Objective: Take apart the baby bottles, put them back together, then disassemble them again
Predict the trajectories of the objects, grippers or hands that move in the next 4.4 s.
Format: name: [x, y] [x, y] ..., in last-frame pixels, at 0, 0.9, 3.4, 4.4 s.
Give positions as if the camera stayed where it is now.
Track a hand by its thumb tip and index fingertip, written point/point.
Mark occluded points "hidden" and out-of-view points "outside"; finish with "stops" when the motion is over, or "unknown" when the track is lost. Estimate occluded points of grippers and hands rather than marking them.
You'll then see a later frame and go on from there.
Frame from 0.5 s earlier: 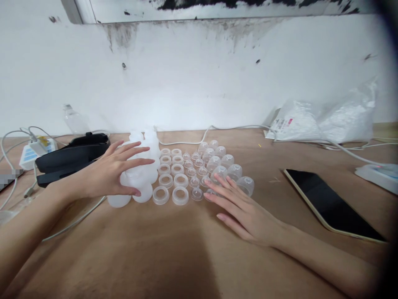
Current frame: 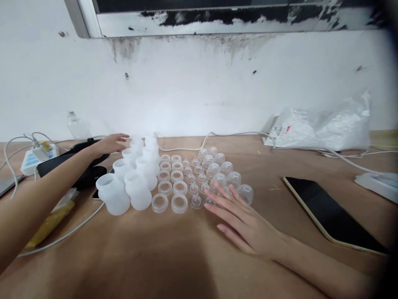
left hand: [129, 145]/[131, 138] [144, 186]/[162, 159] [168, 239]/[186, 219] [180, 236]/[191, 226]
right hand: [220, 222]/[204, 205] [215, 266]/[193, 223] [226, 249]/[212, 200] [212, 222]/[203, 203]

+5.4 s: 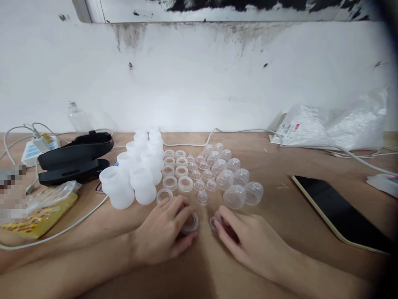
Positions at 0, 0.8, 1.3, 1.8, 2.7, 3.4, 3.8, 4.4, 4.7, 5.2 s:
translucent screw ring: [190, 222] [195, 205] [203, 205] [199, 200] [203, 214] [202, 220] [200, 217] [201, 227] [201, 217] [201, 224]
clear silicone nipple: [215, 223] [217, 199] [213, 185] [206, 196] [203, 212] [202, 221] [201, 213] [201, 218] [201, 210] [200, 215]
left hand: [194, 232]/[199, 213] [197, 217]/[191, 199] [203, 217]/[193, 200] [201, 213]/[191, 197] [200, 212]/[200, 211] [198, 218]/[198, 218] [194, 217]/[194, 213] [191, 225]/[191, 226] [190, 219]/[191, 218] [188, 222]/[189, 225]
right hand: [220, 222]/[222, 228] [218, 207]/[215, 192] [213, 194]/[211, 183] [213, 208]/[199, 189] [204, 211]/[200, 209] [203, 219]/[200, 219] [206, 224]/[203, 214] [209, 225]/[208, 226] [206, 218]/[206, 216] [208, 221]/[208, 223]

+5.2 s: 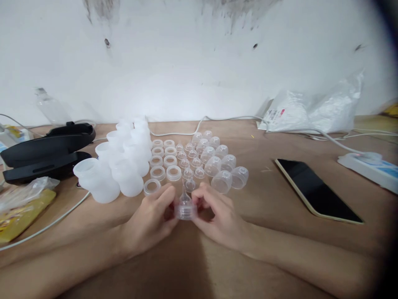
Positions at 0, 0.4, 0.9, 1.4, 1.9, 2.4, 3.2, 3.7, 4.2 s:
translucent screw ring: [186, 212] [188, 211] [185, 203] [194, 194] [200, 195] [206, 186] [205, 187] [201, 197] [200, 200]
clear silicone nipple: [185, 203] [186, 203] [185, 194] [202, 189] [208, 190] [210, 184] [210, 186] [212, 195] [212, 198]
frosted baby bottle body: [127, 178] [127, 178] [127, 178] [122, 182] [116, 188] [177, 204] [170, 197] [169, 207] [170, 207]
left hand: [174, 210]/[175, 213] [177, 210]/[182, 211] [175, 204]/[179, 204] [159, 189]/[166, 165] [124, 191]/[121, 161] [184, 222]/[181, 190] [173, 206]/[176, 183] [172, 213]/[185, 193] [171, 221]/[184, 189]
right hand: [194, 208]/[193, 210] [193, 211]/[187, 207] [187, 212]/[189, 198] [196, 200]/[197, 174] [206, 195]/[201, 176] [215, 184]/[203, 172] [213, 188]/[202, 174] [207, 209]/[198, 184] [201, 217]/[197, 189]

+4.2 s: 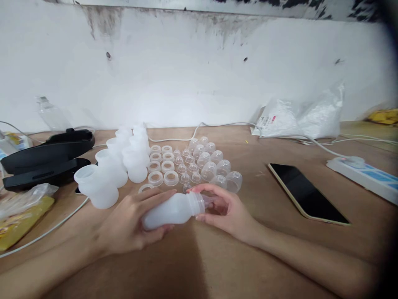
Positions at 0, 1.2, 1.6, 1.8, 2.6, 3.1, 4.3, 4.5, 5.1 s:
translucent screw ring: [196, 203] [200, 203] [200, 205] [200, 203] [201, 203] [201, 207] [175, 167] [174, 167] [177, 168]
clear silicone nipple: [207, 202] [213, 203] [213, 205] [213, 203] [213, 203] [213, 206] [179, 157] [178, 156] [181, 159]
frosted baby bottle body: [167, 212] [169, 203] [167, 204] [169, 203] [172, 204] [173, 207] [163, 195] stops
clear dome bottle cap: [233, 182] [233, 182] [233, 182] [233, 182] [233, 182] [233, 182] [212, 152] [210, 153] [208, 153]
left hand: [168, 225]/[181, 193] [164, 212]/[170, 184] [165, 219]/[171, 182] [162, 212]/[171, 189] [165, 214]/[177, 193] [166, 217]/[174, 199] [157, 189]/[168, 184] stops
right hand: [197, 220]/[192, 193] [197, 217]/[192, 192] [197, 218]/[192, 192] [197, 218]/[193, 191] [198, 213]/[192, 189] [198, 211]/[191, 192] [225, 144]/[210, 148] [224, 149]/[210, 150] [219, 151]/[208, 149]

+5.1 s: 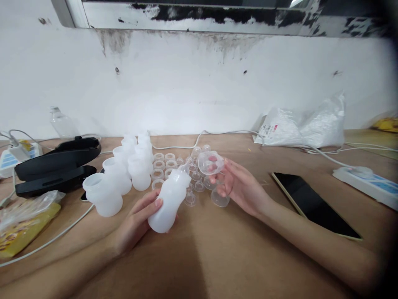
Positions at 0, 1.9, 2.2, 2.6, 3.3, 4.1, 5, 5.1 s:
translucent screw ring: [181, 177] [246, 130] [234, 134] stops
clear silicone nipple: [185, 168] [251, 124] [237, 128] stops
frosted baby bottle body: [167, 205] [238, 144] [229, 147] stops
clear dome bottle cap: [211, 164] [251, 125] [237, 128] stops
left hand: [164, 199]/[174, 194] [176, 227]/[181, 209] [177, 226]/[181, 211] [178, 237]/[187, 216] [179, 267]/[187, 216] [177, 268]/[187, 217] [153, 208]/[157, 191] [159, 207]/[163, 188]
right hand: [222, 161]/[211, 159] [234, 141]/[245, 129] [227, 143]/[235, 135] [233, 138]/[254, 117] unknown

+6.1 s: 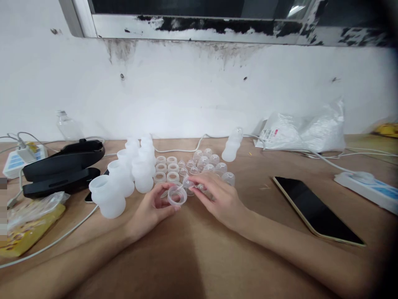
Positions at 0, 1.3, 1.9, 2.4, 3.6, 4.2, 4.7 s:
translucent screw ring: [177, 195] [182, 205] [181, 206] [180, 196] [180, 204] [179, 206] [184, 201]
clear silicone nipple: [188, 184] [182, 202] [181, 203] [180, 198] [181, 197] [181, 200] [187, 192]
left hand: [180, 206]/[175, 190] [182, 201]/[180, 199] [182, 198]/[181, 199] [178, 199]/[174, 196] [168, 204]/[172, 202] [177, 205]/[173, 210] [173, 217]/[172, 202]
right hand: [196, 191]/[187, 182] [185, 201]/[185, 201] [182, 199]/[182, 201] [185, 200]/[184, 193] [186, 204]/[184, 192] [175, 214]/[174, 197] [184, 206]/[181, 190]

